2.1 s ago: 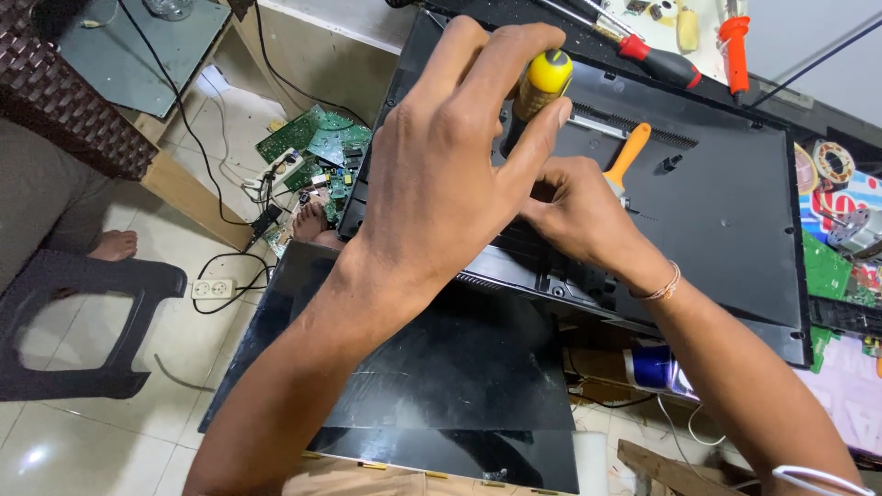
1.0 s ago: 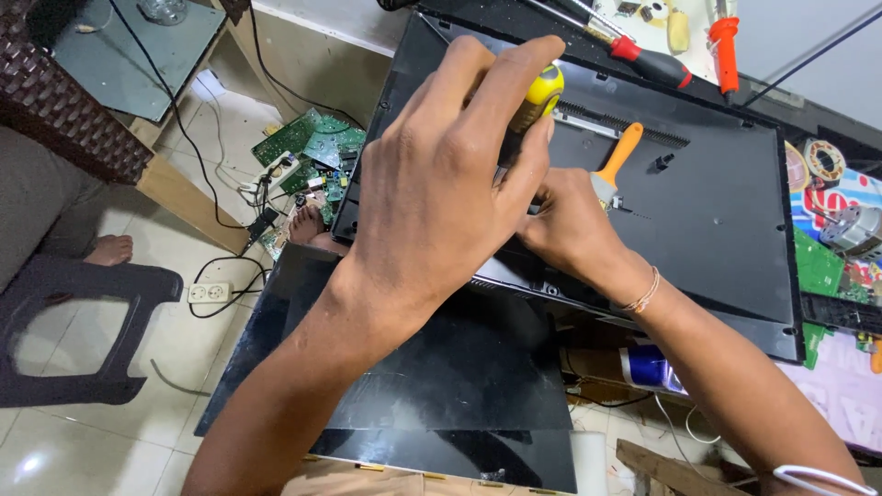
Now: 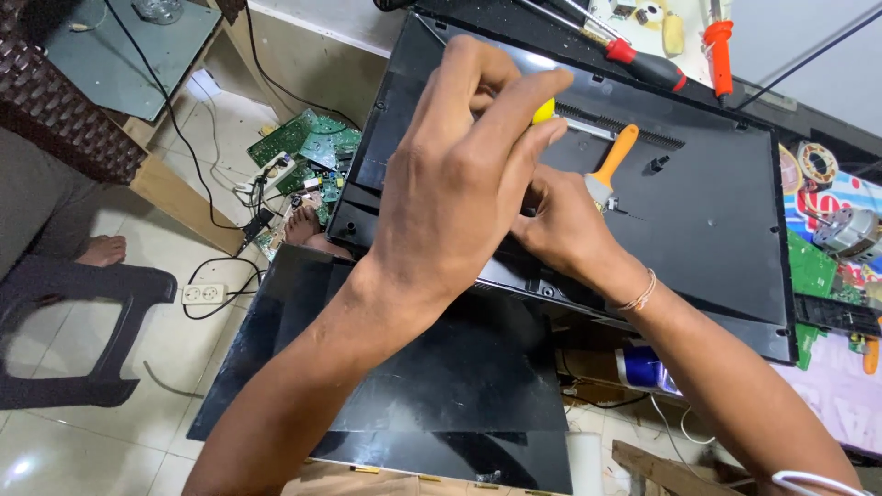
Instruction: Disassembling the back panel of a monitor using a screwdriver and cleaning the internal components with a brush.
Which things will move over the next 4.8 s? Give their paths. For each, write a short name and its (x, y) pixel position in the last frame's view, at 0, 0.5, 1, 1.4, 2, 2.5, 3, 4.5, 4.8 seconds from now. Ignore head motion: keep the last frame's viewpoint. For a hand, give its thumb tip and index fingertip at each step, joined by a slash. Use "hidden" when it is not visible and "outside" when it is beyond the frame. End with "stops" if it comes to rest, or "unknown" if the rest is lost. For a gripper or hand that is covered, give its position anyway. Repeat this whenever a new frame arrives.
yellow and black handled screwdriver: (542, 112) (506, 106) (459, 95) (417, 138) (403, 161) (410, 165) (408, 168) (406, 184) (406, 187)
left hand: (546, 126)/(562, 80) (523, 117)/(534, 66) (487, 106)/(487, 54) (447, 148)/(437, 96) (431, 168)/(420, 122) (437, 171)/(423, 124) (435, 179)/(418, 128) (431, 194)/(411, 150) (428, 197)/(412, 153)
right hand: (503, 214)/(508, 202) (499, 218)/(497, 193) (485, 227)/(482, 211) (497, 279)/(481, 269) (494, 236)/(492, 232) (501, 214)/(493, 206) (491, 211)/(487, 193) stops

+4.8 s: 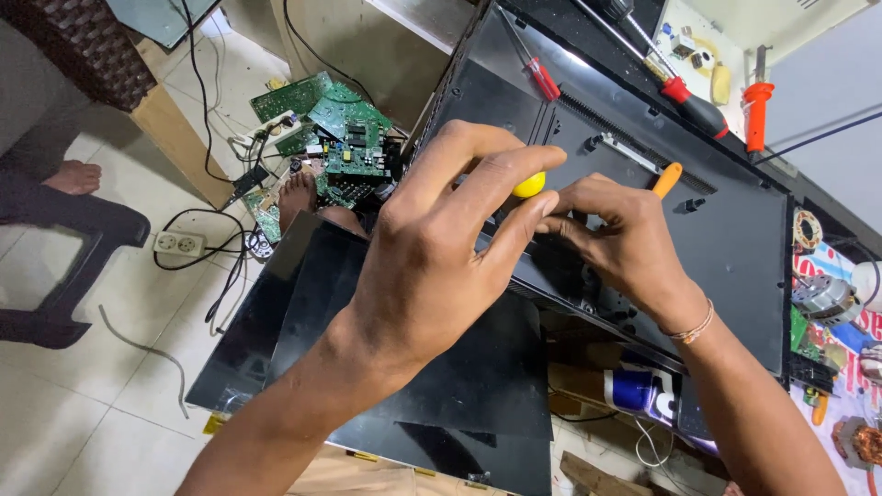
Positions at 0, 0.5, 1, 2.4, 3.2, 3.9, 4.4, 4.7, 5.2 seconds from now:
yellow and black handled screwdriver: (528, 186) (523, 187) (528, 187) (518, 188) (516, 189) (514, 188) (512, 190) (505, 191) (497, 194)
left hand: (540, 200)/(554, 154) (540, 203)/(547, 156) (541, 202)/(551, 156) (536, 203)/(544, 157) (534, 203)/(539, 158) (534, 201)/(537, 156) (530, 204)/(534, 160) (523, 205)/(525, 160) (520, 206)/(518, 157)

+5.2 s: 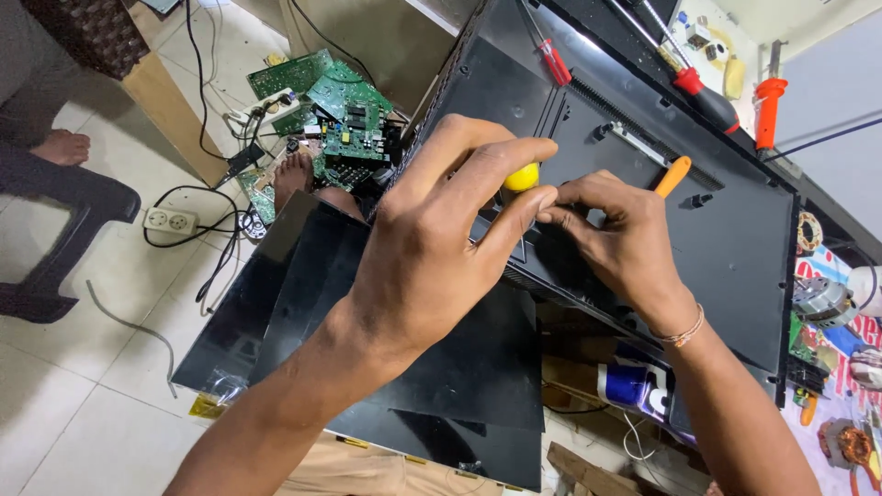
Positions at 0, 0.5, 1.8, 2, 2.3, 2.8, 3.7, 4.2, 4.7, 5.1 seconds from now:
yellow and black handled screwdriver: (520, 180) (544, 162) (597, 167) (597, 169) (599, 166) (605, 167) (694, 133) (663, 133) (643, 124) (604, 111)
left hand: (541, 194)/(546, 142) (570, 170)/(584, 120) (603, 177)/(639, 134) (603, 174)/(638, 135) (606, 172)/(638, 130) (613, 174)/(648, 133) (666, 160)/(749, 92) (648, 147)/(702, 106) (633, 141)/(684, 99) (609, 124)/(645, 83)
right hand: (540, 220)/(546, 202) (543, 222)/(547, 205) (544, 219)/(550, 202) (543, 222)/(547, 200) (544, 220)/(549, 198) (545, 217)/(553, 202) (554, 222)/(571, 217) (557, 220)/(572, 213) (553, 221)/(556, 195) (534, 221)/(543, 204)

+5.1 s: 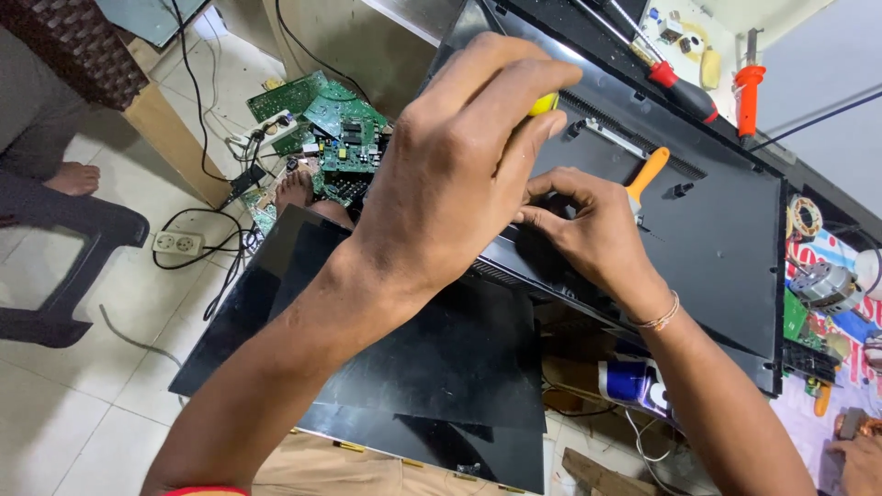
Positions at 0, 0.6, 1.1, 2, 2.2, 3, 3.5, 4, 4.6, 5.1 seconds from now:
yellow and black handled screwdriver: (542, 106) (500, 109) (492, 116) (453, 107) (445, 123) (470, 168) (470, 171) (471, 172) (491, 182) (490, 179)
left hand: (551, 118)/(572, 76) (518, 120)/(524, 71) (511, 125)/(516, 77) (487, 104)/(477, 60) (473, 115)/(464, 79) (487, 170)/(487, 134) (487, 174)/(487, 138) (489, 174)/(491, 141) (509, 184)/(512, 150) (509, 181)/(509, 149)

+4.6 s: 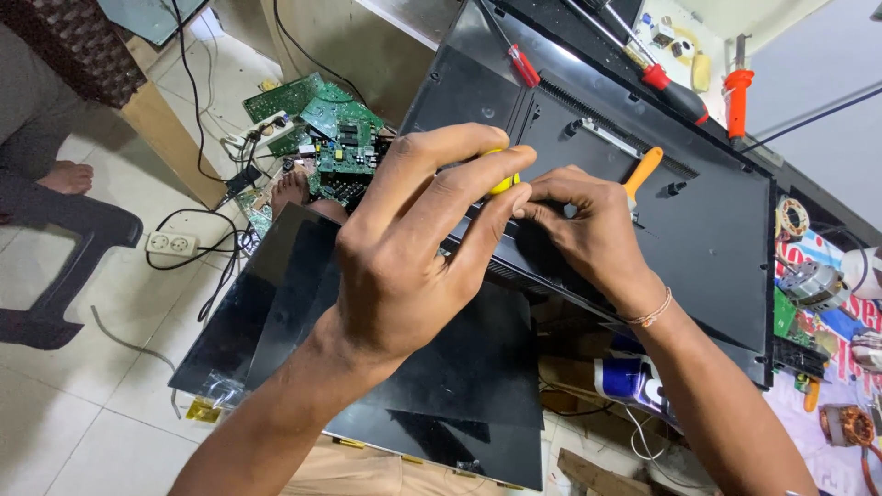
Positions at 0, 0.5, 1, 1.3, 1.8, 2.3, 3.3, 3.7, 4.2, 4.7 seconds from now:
yellow and black handled screwdriver: (502, 183) (501, 180) (505, 177) (526, 167) (527, 166) (522, 158) (514, 168) (561, 149) (623, 125) hidden
left hand: (518, 185)/(524, 152) (518, 182)/(520, 151) (520, 184)/(524, 150) (548, 190)/(562, 158) (547, 194)/(562, 160) (542, 185)/(559, 151) (529, 176)/(539, 141) (582, 144)/(631, 95) (637, 142)/(660, 98) (614, 131)/(644, 112)
right hand: (516, 214)/(517, 199) (518, 214)/(518, 199) (519, 209)/(521, 200) (539, 210)/(537, 199) (539, 212)/(536, 194) (533, 205)/(532, 194) (518, 207)/(527, 204) (533, 211)/(527, 187) (538, 218)/(549, 217) (533, 221)/(529, 201)

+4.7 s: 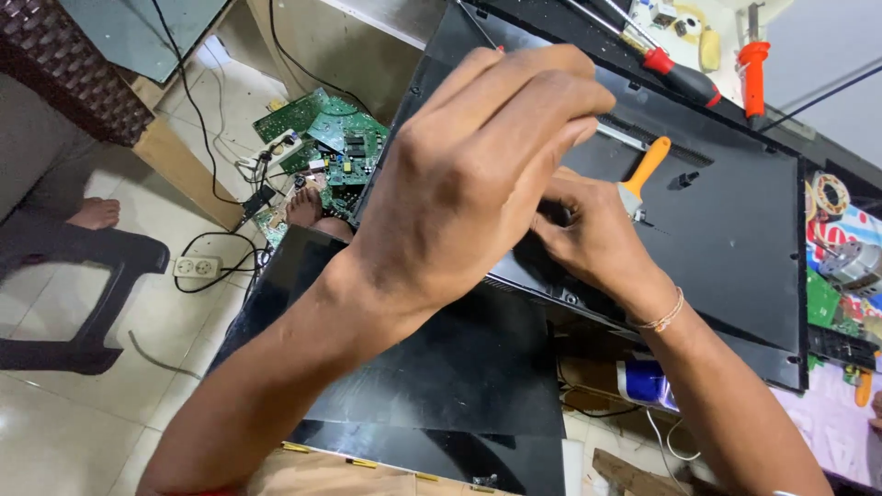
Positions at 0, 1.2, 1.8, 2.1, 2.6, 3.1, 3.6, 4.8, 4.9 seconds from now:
yellow and black handled screwdriver: hidden (512, 115) (508, 130) (507, 138) (505, 171) (500, 174) (503, 183) (511, 186) (510, 186)
left hand: (579, 129)/(602, 107) (525, 152)/(538, 122) (526, 162)/(535, 138) (524, 167)/(531, 146) (522, 182)/(526, 137) (519, 181)/(518, 139) (517, 191)/(520, 149) (537, 200)/(528, 141) (537, 201)/(529, 141)
right hand: (529, 220)/(523, 199) (514, 221)/(516, 207) (533, 222)/(519, 199) (545, 226)/(524, 205) (527, 212)/(529, 197) (526, 212)/(523, 197) (526, 207)/(529, 201) (534, 211)/(526, 193) (533, 212)/(522, 191)

